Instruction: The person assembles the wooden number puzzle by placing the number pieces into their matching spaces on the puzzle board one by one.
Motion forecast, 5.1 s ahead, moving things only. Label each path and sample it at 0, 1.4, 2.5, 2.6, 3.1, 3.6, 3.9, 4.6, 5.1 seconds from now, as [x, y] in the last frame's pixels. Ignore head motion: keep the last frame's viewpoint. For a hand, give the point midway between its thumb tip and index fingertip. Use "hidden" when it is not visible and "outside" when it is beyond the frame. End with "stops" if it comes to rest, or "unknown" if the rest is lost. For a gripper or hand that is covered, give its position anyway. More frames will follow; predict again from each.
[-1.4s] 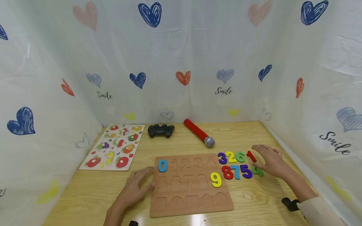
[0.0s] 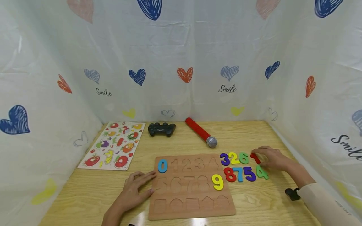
red number 1 piece: [256, 158] [252, 156] [244, 158] [243, 158] [238, 159] [232, 159] [228, 160] [221, 163] [214, 163]
right hand: [255, 161] [252, 158] [244, 161] [243, 161] [237, 162] [231, 163] [227, 163] [219, 166] [213, 166]

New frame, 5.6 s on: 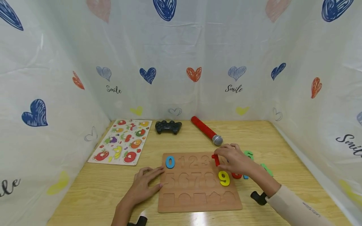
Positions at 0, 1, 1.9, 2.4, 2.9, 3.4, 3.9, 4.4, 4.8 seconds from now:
red number 1 piece: [216, 160] [205, 160] [194, 159] [190, 159] [187, 160] [185, 160] stops
right hand: [215, 163] [203, 164] [192, 163] [188, 163] [184, 163] [182, 163] stops

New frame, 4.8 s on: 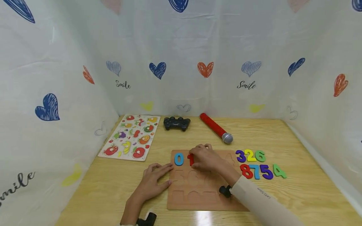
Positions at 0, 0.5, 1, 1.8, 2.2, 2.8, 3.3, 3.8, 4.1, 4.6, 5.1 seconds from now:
right hand: [189, 162] [198, 161] [211, 161] [231, 158] [238, 158] [245, 156] [248, 156] [247, 157] [247, 156] [247, 155] [243, 156]

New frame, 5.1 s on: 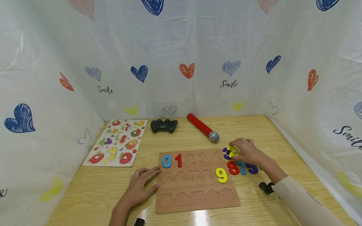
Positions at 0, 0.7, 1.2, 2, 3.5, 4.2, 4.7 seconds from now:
yellow number 2 piece: [232, 151] [228, 151] [223, 152] [219, 153] [209, 155] [204, 156] [202, 157]
right hand: [229, 153] [225, 154] [220, 154] [216, 156] [205, 158] [201, 159] [198, 160]

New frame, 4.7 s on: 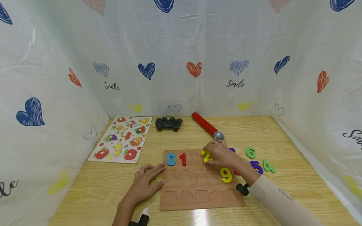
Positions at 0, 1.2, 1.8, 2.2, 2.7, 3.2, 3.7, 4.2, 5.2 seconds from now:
yellow number 2 piece: [207, 156] [200, 157] [197, 158] stops
right hand: [203, 159] [196, 159] [193, 160] [191, 160] [190, 161] [193, 157] [207, 156] [217, 155] [229, 155]

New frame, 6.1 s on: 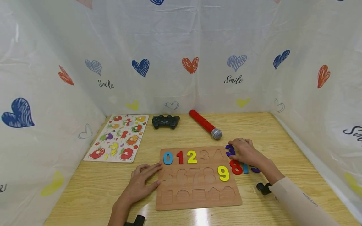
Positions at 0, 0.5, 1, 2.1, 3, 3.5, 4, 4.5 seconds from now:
purple number 3 piece: [230, 150] [227, 150] [223, 150] [217, 152] [212, 154] [207, 154] [205, 155] [204, 156]
right hand: [228, 152] [225, 151] [221, 152] [215, 154] [209, 155] [205, 156] [203, 157] [202, 158]

